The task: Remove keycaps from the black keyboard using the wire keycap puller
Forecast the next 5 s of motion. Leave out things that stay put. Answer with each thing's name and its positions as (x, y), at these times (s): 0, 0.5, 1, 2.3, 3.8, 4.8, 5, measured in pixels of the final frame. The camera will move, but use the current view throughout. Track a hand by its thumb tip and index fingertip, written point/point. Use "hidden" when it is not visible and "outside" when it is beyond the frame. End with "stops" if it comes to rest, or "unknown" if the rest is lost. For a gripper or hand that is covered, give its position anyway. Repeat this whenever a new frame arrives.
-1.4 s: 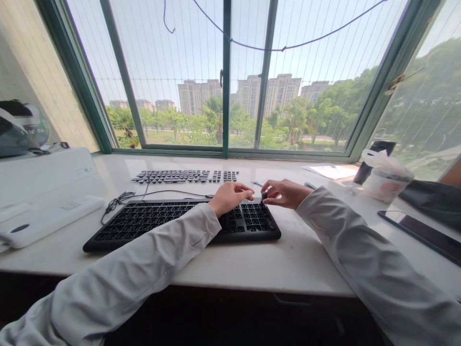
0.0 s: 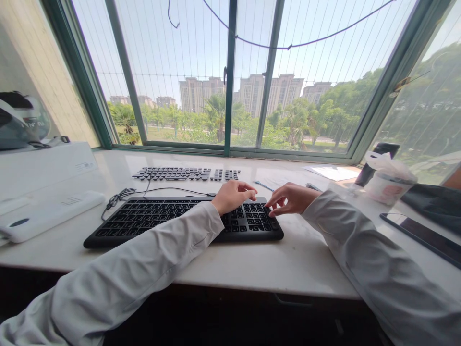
left hand: (257, 193)/(258, 196) (257, 193)/(258, 197) (257, 193)/(258, 196) (259, 208)/(266, 208) (252, 210)/(268, 212) (250, 211)/(267, 212) (248, 202)/(266, 203)

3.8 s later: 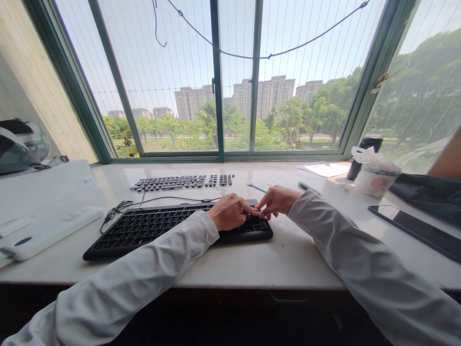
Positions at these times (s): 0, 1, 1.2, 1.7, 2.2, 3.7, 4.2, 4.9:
small black keycap: hidden hidden hidden hidden hidden hidden (235, 177) (247, 186)
left hand: (243, 213)/(259, 213) (241, 214)/(259, 214) (239, 206)/(257, 205) (238, 202)/(250, 204) (238, 201)/(249, 203) (219, 200)/(220, 197) (223, 202)/(224, 198) (227, 196)/(226, 195)
right hand: (259, 220)/(255, 214) (257, 218)/(255, 213) (257, 210)/(257, 207) (258, 219)/(259, 218) (257, 214)/(259, 214) (242, 179)/(244, 177) (234, 177)/(235, 175) (246, 190)/(248, 186)

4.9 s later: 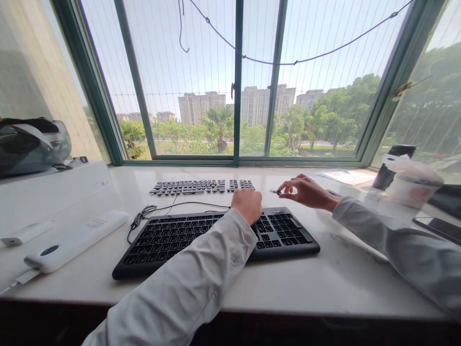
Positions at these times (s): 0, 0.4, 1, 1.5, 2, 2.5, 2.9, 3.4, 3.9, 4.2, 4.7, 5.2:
small black keycap: (278, 192) (286, 203) (286, 209) (285, 212) (285, 211) (286, 212) (285, 212) (286, 213) stops
left hand: (260, 203)/(256, 202) (279, 203)/(275, 207) (285, 205)/(283, 214) (283, 208)/(281, 216) (283, 207)/(282, 215) (283, 208)/(283, 215) (285, 208)/(284, 214) (285, 208)/(284, 213) (286, 220)/(292, 218) (284, 220)/(289, 217) (290, 220)/(289, 218) (289, 220)/(288, 218)
right hand: (279, 196)/(278, 193) (287, 208)/(286, 202) (291, 211)/(285, 205) (292, 217)/(285, 213) (292, 217)/(286, 214) (292, 216)/(286, 214) (291, 215)/(287, 214) (292, 216)/(287, 215) (292, 217)/(287, 216) (291, 215)/(286, 215) (288, 215)/(288, 214) (287, 215)/(288, 214)

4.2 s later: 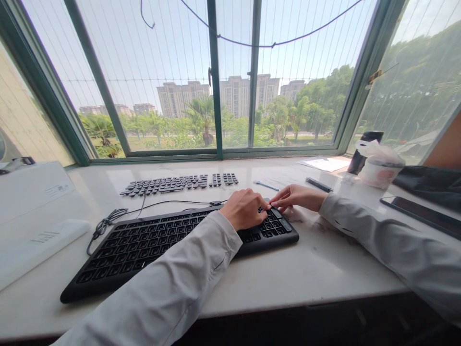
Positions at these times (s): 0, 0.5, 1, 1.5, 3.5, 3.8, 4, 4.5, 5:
black keycap: hidden hidden hidden hidden (236, 182) (237, 180) (248, 183) (269, 195) (280, 209)
left hand: (265, 212)/(270, 208) (270, 212)/(270, 209) (270, 211)/(269, 209) (269, 211)/(268, 212) (224, 194)/(228, 195) (225, 190)/(229, 192) (240, 188)/(240, 188) (269, 199)/(269, 194) (265, 196)/(265, 194)
right hand: (272, 206)/(269, 206) (269, 206)/(270, 205) (268, 206)/(270, 205) (268, 206)/(270, 206) (237, 182)/(238, 181) (240, 181)/(240, 181) (249, 185)/(251, 185) (275, 198)/(272, 194) (286, 217)/(279, 208)

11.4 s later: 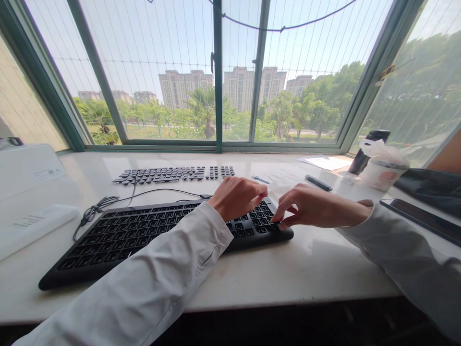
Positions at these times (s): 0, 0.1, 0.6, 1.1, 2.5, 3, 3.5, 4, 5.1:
left hand: (262, 196)/(261, 198) (262, 196)/(261, 198) (262, 197)/(262, 198) (262, 197)/(261, 199) (261, 197)/(261, 197) (263, 195)/(261, 198) (261, 194)/(261, 197) (262, 192)/(263, 195) (221, 184)/(218, 182)
right hand: (279, 229)/(274, 224) (278, 229)/(274, 224) (277, 229)/(273, 228) (277, 228)/(272, 229) (280, 224)/(274, 231) (278, 225)/(272, 230) (277, 228)/(272, 224) (290, 232)/(277, 233) (237, 173)/(241, 176)

